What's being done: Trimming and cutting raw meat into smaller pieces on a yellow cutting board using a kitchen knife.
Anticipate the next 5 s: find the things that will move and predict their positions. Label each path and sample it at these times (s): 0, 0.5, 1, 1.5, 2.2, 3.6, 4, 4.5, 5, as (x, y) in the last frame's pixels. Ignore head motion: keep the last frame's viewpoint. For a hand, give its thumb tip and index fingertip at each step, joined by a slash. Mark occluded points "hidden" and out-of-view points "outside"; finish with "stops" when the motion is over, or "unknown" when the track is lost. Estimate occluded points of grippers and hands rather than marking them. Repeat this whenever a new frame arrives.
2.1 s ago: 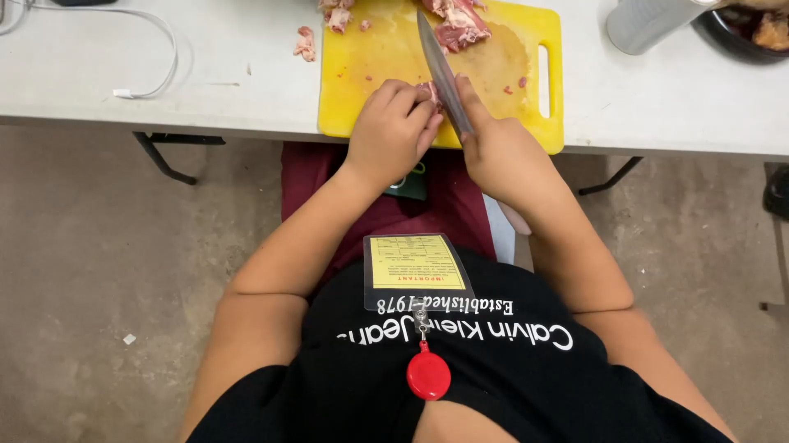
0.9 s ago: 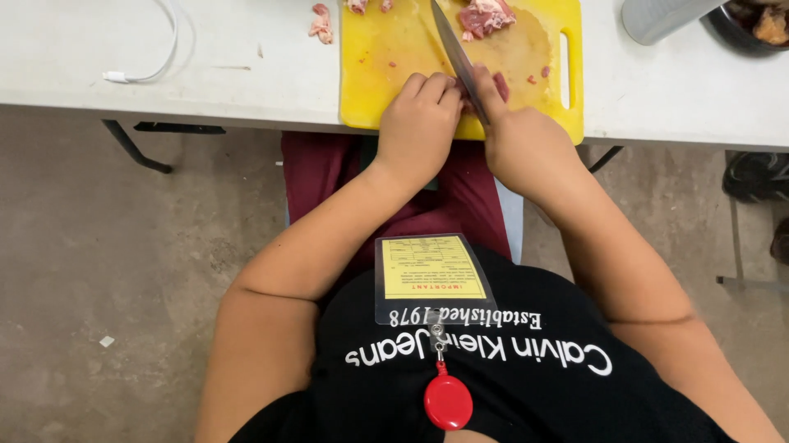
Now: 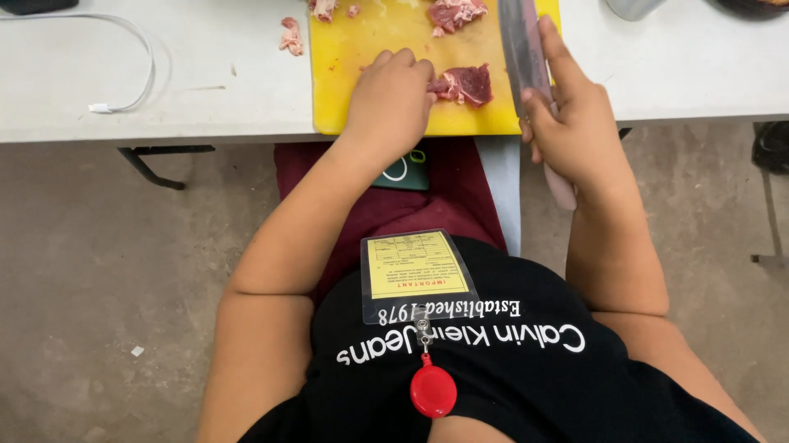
kitchen knife with pink handle: (530, 76) (548, 84) (570, 89) (525, 88) (442, 73) (464, 98) (449, 90) (483, 65) (570, 82)
red meat piece with white fat: (466, 84) (472, 88) (478, 71) (457, 64) (427, 84) (431, 65) (442, 55) (457, 43) (479, 33)
small fatty meat trimming: hidden hidden hidden hidden hidden (411, 82) (421, 85) (421, 77) (386, 45)
left hand: (431, 94)/(424, 85) (462, 85)/(461, 45) (472, 73)/(480, 56) (455, 75)/(455, 47) (411, 90)/(406, 92) (403, 90)/(398, 89) (414, 99)/(413, 103) (411, 78)/(403, 73) (375, 9)/(373, 17)
right hand: (532, 95)/(541, 19) (547, 103)/(566, 31) (568, 115)/(596, 52) (528, 117)/(542, 46) (464, 109)/(452, 52) (503, 141)/(476, 85) (494, 125)/(451, 73) (502, 97)/(495, 35) (570, 109)/(593, 36)

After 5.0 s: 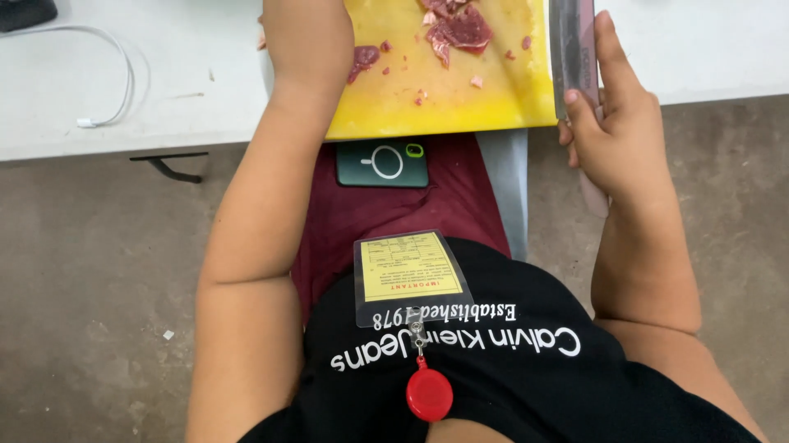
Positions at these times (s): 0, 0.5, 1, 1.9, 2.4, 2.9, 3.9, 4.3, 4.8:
kitchen knife with pink handle: (576, 68) (495, 73) (528, 69) (480, 96) (463, 82) (464, 87) (459, 98) stops
red meat piece with white fat: (461, 31) (461, 31) (428, 68) (421, 73) (434, 73) (437, 71) (424, 76) (427, 83) (426, 82)
small fatty meat trimming: (360, 42) (315, 6) (315, 6) hidden hidden hidden hidden hidden hidden
left hand: outside/(357, 4) (379, 61)/(395, 50) (402, 46)/(396, 65) (387, 89)/(406, 83) (424, 81)/(432, 68) (424, 83)/(429, 72) (427, 83)/(424, 80) (422, 90)/(425, 82) (426, 88)/(426, 76)
right hand: (576, 98)/(601, 14) (506, 113)/(509, 38) (534, 95)/(548, 10) (489, 128)/(493, 54) (470, 105)/(467, 34) (477, 115)/(467, 45) (467, 117)/(463, 54) (467, 126)/(463, 59) (462, 120)/(459, 53)

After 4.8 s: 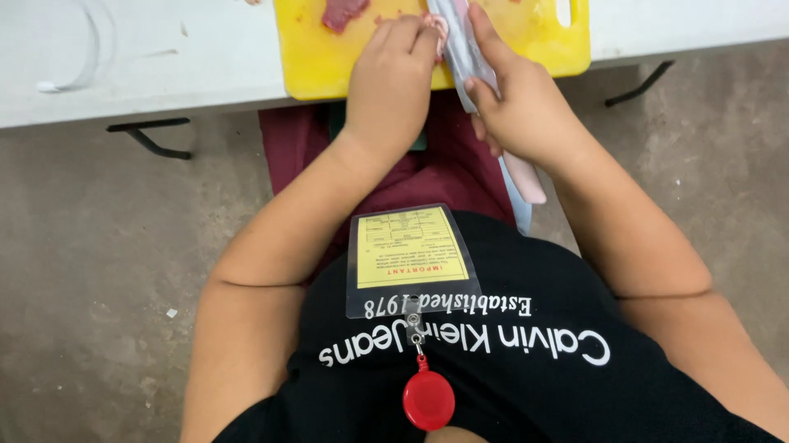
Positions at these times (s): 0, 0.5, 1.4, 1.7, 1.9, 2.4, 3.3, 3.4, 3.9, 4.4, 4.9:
kitchen knife with pink handle: (470, 62) (467, 34) (565, 38) (496, 60) (480, 62) (483, 53) outside outside (467, 31) (470, 26) (483, 21)
red meat piece with white fat: (435, 34) (436, 51) (434, 59) (433, 43) (437, 40) (441, 8) (438, 2) (439, 0) (438, 28) (434, 28) (445, 36)
left hand: (433, 50)/(433, 35) (429, 38)/(444, 15) (430, 43)/(430, 17) (409, 39)/(417, 21) (418, 24)/(429, 21) (447, 24)/outside (446, 22)/(438, 8) (444, 18)/(438, 13) (421, 28)/(427, 34) (394, 10)/(408, 10) (430, 19)/(439, 9)
right hand: (474, 86)/(472, 6) (469, 61)/outside (563, 45)/outside (499, 80)/(522, 1) (488, 87)/(501, 9) (490, 80)/outside outside/(490, 19) outside/(499, 38) (475, 13)/(506, 74) (480, 24)/(474, 31) (495, 33)/outside

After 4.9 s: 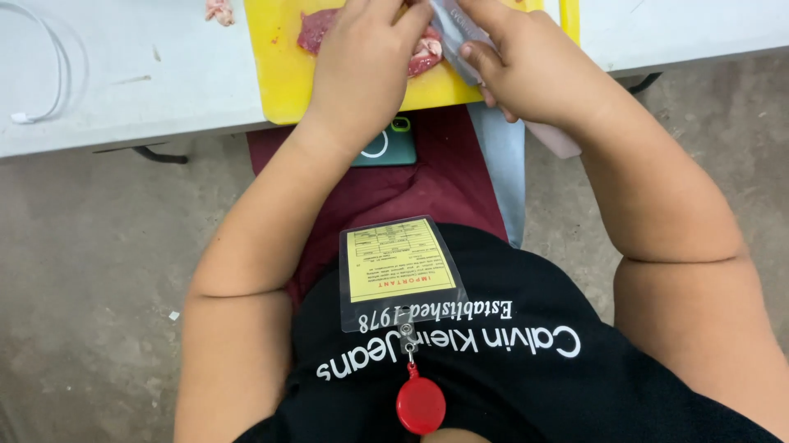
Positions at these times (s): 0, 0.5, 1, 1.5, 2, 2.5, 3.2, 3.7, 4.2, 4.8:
kitchen knife with pink handle: (461, 37) (436, 24) (437, 19) (433, 25) (473, 20) (459, 47) (525, 48) (583, 48) (577, 44) (601, 54)
left hand: (409, 35)/(417, 26) (420, 39)/(407, 31) (419, 53)/(414, 32) (424, 51)/(419, 50) (401, 64)/(406, 65) (421, 57)/(415, 52) (443, 76)/(424, 43) (416, 52)/(404, 37) (380, 46)/(404, 35) (409, 50)/(430, 41)
right hand: (473, 49)/outside (446, 41)/(433, 0) (452, 45)/outside (456, 42)/(438, 4) (487, 28)/outside (477, 81)/(470, 1) (523, 77)/outside (585, 86)/(598, 37) (575, 79)/(589, 35) (586, 86)/(601, 52)

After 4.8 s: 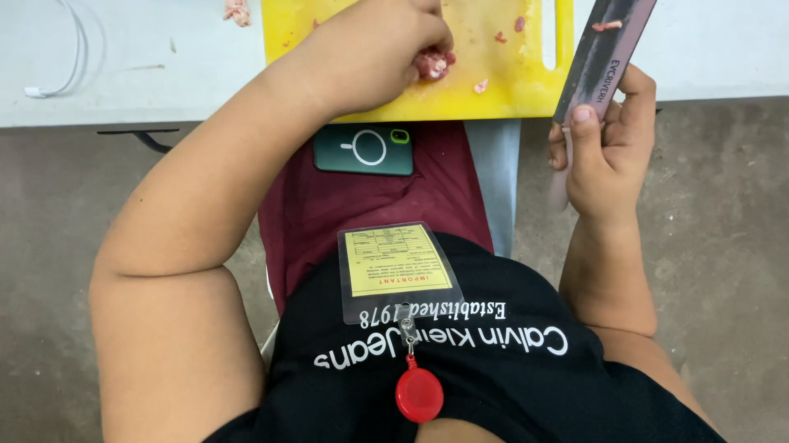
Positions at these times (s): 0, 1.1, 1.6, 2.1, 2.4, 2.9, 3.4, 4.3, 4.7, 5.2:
kitchen knife with pink handle: (598, 76) (457, 94) (470, 91) (511, 89) (516, 113) (476, 87) (465, 88) (482, 98) (537, 130) (521, 95)
red meat piece with white fat: (433, 62) hidden hidden (442, 64) (436, 66) (442, 64) (445, 68) (448, 64) (435, 50) (436, 57)
right hand: (584, 103)/(598, 75) (496, 70)/(464, 90) (521, 73)/(476, 84) (574, 79)/(516, 83) (546, 94)/(513, 106) (506, 69)/(468, 85) (503, 70)/(459, 85) (534, 97)/(484, 94) (583, 114)/(534, 121) (517, 121)/(552, 56)

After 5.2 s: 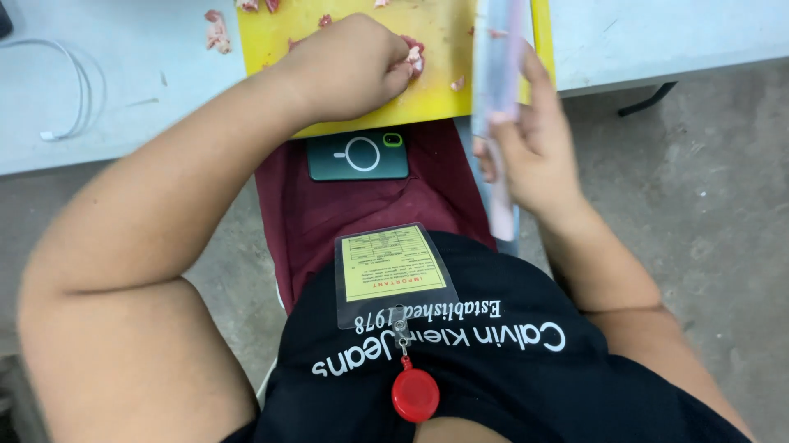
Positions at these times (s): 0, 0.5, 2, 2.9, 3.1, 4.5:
kitchen knife with pink handle: (497, 86) (412, 65) (405, 76) (418, 72) (411, 76) (396, 77)
red meat piece with white fat: (412, 57) (409, 63) (403, 66) (403, 75) (395, 78) (386, 71)
left hand: (415, 59)/(373, 82) (392, 62)/(407, 93) (400, 87)/(403, 110) (398, 102)/(401, 118) (386, 101)/(399, 122) (372, 84)/(379, 108)
right hand: (497, 112)/(523, 43) (446, 128)/(435, 92) (454, 138)/(438, 103) (453, 142)/(442, 104) (446, 142)/(436, 104) (443, 146)/(430, 106)

